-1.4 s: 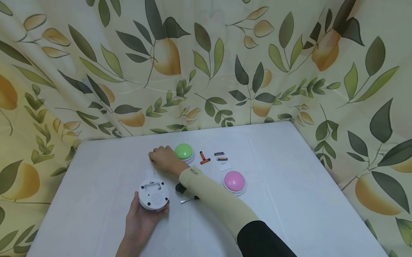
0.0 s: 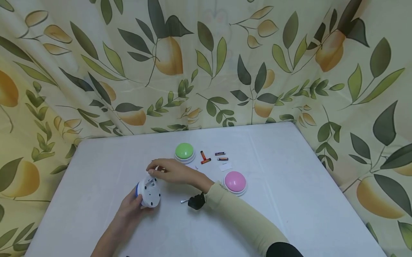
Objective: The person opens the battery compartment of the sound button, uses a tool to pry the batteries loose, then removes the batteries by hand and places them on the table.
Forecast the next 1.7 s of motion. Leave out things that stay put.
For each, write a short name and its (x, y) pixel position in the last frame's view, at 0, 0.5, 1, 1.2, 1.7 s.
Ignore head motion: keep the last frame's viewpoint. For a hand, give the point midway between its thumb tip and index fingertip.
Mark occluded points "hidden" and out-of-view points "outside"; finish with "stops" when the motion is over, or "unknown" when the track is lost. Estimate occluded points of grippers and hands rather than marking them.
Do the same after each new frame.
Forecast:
blue sound button with white base: (149, 192) (136, 188) (131, 191) (131, 192) (135, 194)
left hand: (153, 185) (144, 185) (139, 191) (140, 191) (144, 194)
right hand: (156, 171) (149, 179) (147, 188) (146, 190) (150, 193)

